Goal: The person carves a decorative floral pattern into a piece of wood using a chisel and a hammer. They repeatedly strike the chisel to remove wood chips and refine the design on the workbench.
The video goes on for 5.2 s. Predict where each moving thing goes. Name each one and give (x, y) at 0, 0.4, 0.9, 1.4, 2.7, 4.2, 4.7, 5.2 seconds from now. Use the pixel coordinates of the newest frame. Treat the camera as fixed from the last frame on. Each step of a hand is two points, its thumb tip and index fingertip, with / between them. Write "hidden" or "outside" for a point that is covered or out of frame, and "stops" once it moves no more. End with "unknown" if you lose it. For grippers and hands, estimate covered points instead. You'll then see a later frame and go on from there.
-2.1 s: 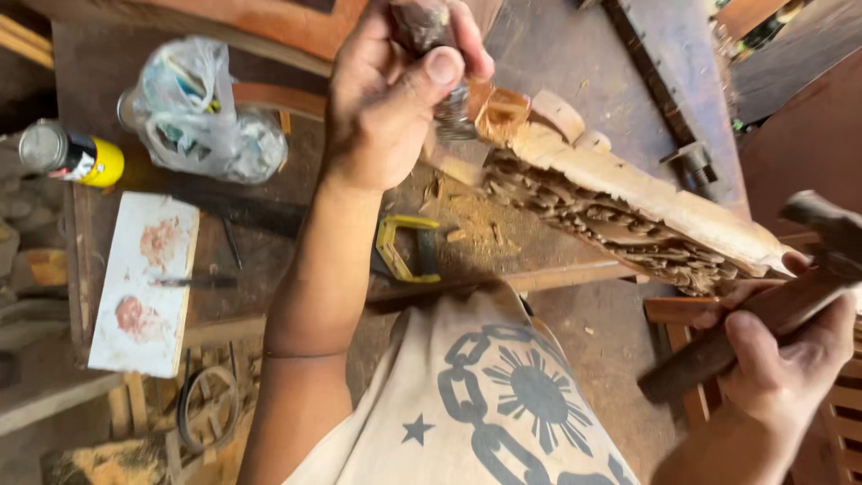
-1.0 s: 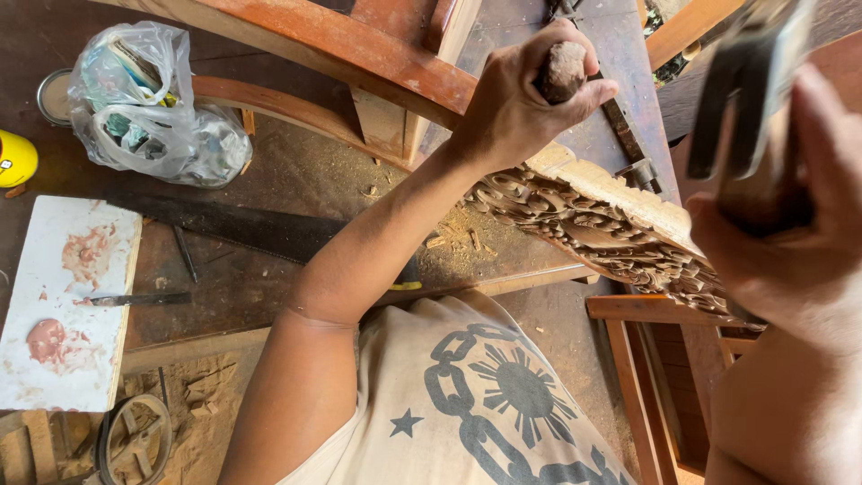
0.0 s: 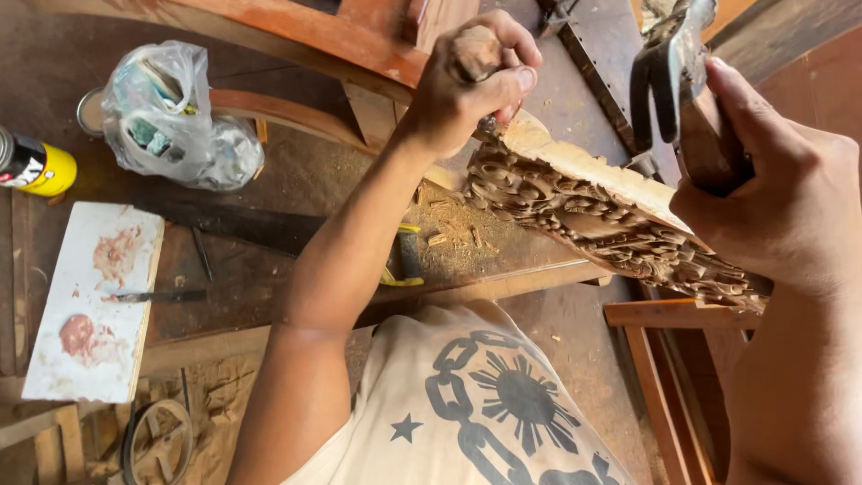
wood-handled chisel: (478, 74) (494, 37) (521, 56) (464, 48) (480, 55) (548, 166) (546, 157) (522, 153)
claw hammer with wooden handle: (707, 141) (711, 134) (745, 74) (764, 122) (748, 31) (702, 314) (648, 261) (648, 270)
left hand: (525, 77)/(521, 72) (551, 45)/(539, 43) (561, 66)/(548, 64) (513, 84)/(499, 72) (508, 99)/(493, 44) (572, 162)/(586, 158) (567, 145)/(575, 141) (555, 140)/(559, 129)
right hand: (696, 165)/(723, 52) (698, 156)/(712, 41) (663, 115)/(648, 27) (712, 157)/(732, 25) (646, 94)/outside (681, 306)/(716, 291) (621, 245)/(654, 242) (611, 244)/(638, 241)

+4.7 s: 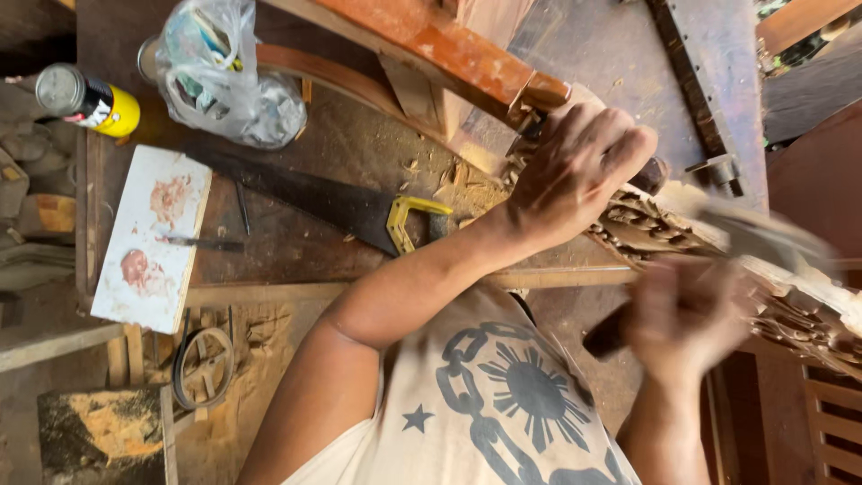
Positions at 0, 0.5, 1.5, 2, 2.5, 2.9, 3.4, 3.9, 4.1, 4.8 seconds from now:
wood-handled chisel: (595, 151) (569, 144) (473, 131) (615, 177) (605, 178) (606, 182) (607, 180) (610, 173) (611, 158) (617, 159)
claw hammer with wooden handle: (694, 283) (692, 293) (672, 320) (695, 349) (695, 336) (699, 332) (699, 328) (745, 329) (711, 275) (727, 284)
left hand: (623, 139)/(633, 137) (609, 132)/(616, 122) (505, 140)/(495, 117) (671, 186)/(663, 179) (661, 185)/(661, 173) (656, 181)/(658, 174) (657, 179)/(661, 174) (667, 170)/(664, 160) (667, 163)/(662, 150) (661, 140)/(653, 141)
right hand: (666, 260)/(705, 263) (654, 258)/(686, 259) (647, 310)/(671, 301) (675, 325)/(706, 307) (668, 318)/(700, 295) (672, 311)/(698, 293) (673, 310)/(698, 294) (725, 300)/(780, 286) (701, 271)/(758, 251) (737, 294)/(751, 309)

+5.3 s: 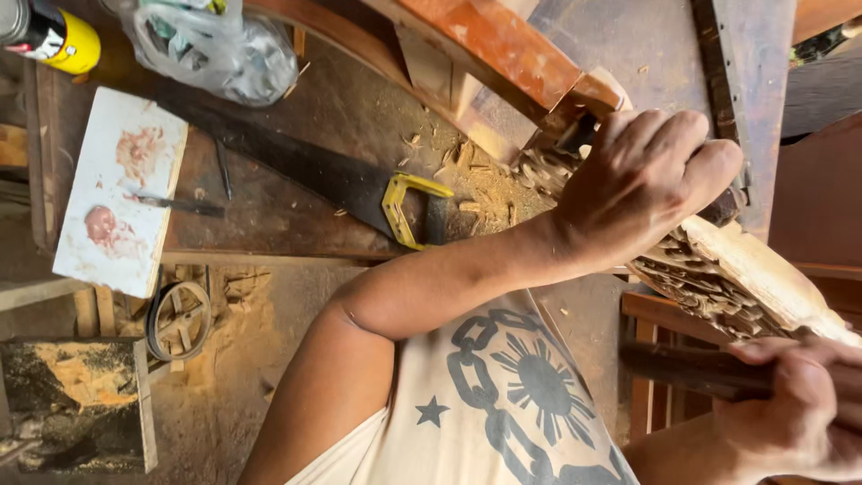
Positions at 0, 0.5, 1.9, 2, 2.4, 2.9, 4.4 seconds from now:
wood-handled chisel: (657, 172) (641, 174) (565, 183) (549, 139) (597, 32) (770, 27) hidden
claw hammer with wooden handle: (768, 377) (707, 322) (701, 396) (701, 391) (715, 405) (812, 379) (767, 434)
left hand: (714, 170)/(699, 170) (706, 169)/(688, 181) (571, 168)/(579, 156) (545, 153)/(596, 91) (647, 112)/(673, 66) (838, 52)/(821, 59) (633, 267)/(719, 244)
right hand: (748, 335)/(767, 352) (699, 327)/(712, 313) (679, 367)/(711, 355) (676, 370)/(710, 355) (685, 390)/(738, 360) (758, 374)/(809, 343) (741, 441)/(762, 424)

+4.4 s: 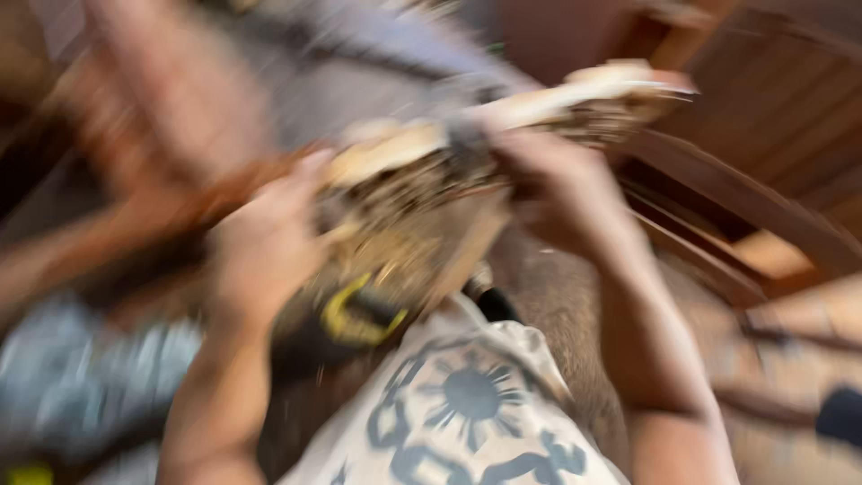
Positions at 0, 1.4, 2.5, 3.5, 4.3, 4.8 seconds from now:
wood-handled chisel: hidden hidden (192, 289) (30, 314) (57, 330) (83, 305)
claw hammer with wooden handle: (492, 155) outside (322, 72) (303, 91) (15, 277) (122, 234)
left hand: (330, 230)/(315, 168) (61, 228)/(7, 218) (203, 280)/(123, 251) (62, 315)/(15, 294) (89, 297)/(55, 288) (117, 277)/(83, 252)
right hand: (492, 179)/(486, 154) (40, 191)/outside (320, 100)/(303, 72) (308, 123)/(291, 114) (67, 232)/outside (178, 204)/(74, 192)

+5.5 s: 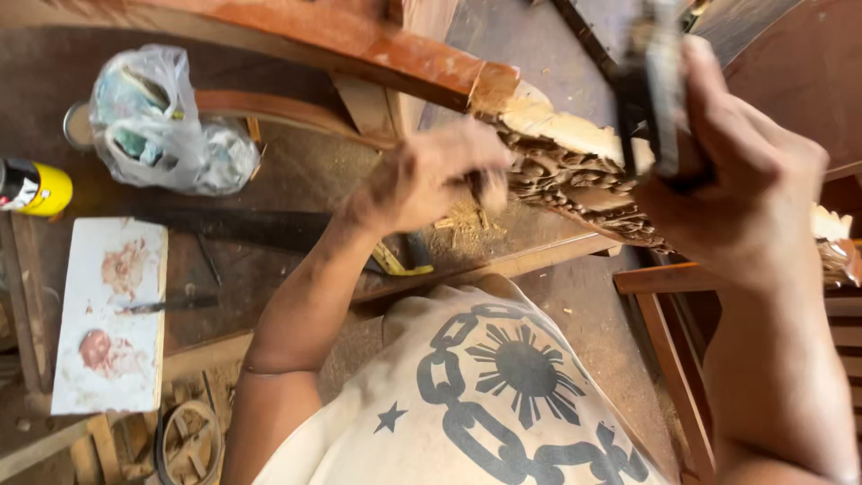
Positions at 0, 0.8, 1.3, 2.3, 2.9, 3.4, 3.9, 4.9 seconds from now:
wood-handled chisel: (478, 182) (527, 63) (538, 50) (548, 53) (541, 37) (467, 137) (530, 42) (536, 22)
claw hammer with wooden handle: (673, 135) (751, 203) (641, 63) (731, 57) (632, 54) (736, 162) (792, 131) hidden
left hand: (499, 183)/(509, 164) (569, 54)/(576, 53) (588, 68)/(548, 76) (587, 85)/(564, 70) (591, 73)/(570, 63) (503, 160)/(492, 144) (561, 49)/(575, 40) (572, 43)/(552, 28)
right hand: (649, 166)/(679, 64) (711, 226)/(741, 187) (683, 98)/(686, 45) (692, 85)/(687, 43) (664, 77)/(637, 6) (695, 183)/(723, 95) (748, 165)/(748, 131) (666, 66)/(657, 19)

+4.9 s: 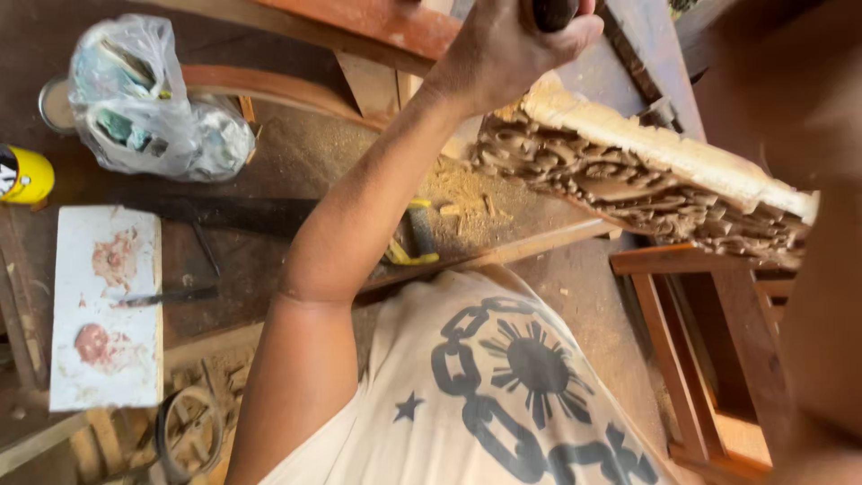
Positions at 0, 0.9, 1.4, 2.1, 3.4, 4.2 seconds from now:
wood-handled chisel: (550, 16) (563, 26) (561, 54) (545, 50) (520, 32) (564, 195)
claw hammer with wooden handle: hidden hidden (784, 47) (653, 82) (704, 149) (681, 307)
left hand: (587, 41)/(565, 24) (595, 80)/(581, 49) (551, 54)/(549, 23) (565, 103)/(573, 43) (569, 39)/(537, 53) (615, 213)/(609, 207)
right hand: (688, 72)/(684, 24) (721, 86)/(721, 46) (725, 95)/(730, 58) (692, 114)/(694, 5) (681, 149)/(705, 123) (654, 305)/(671, 297)

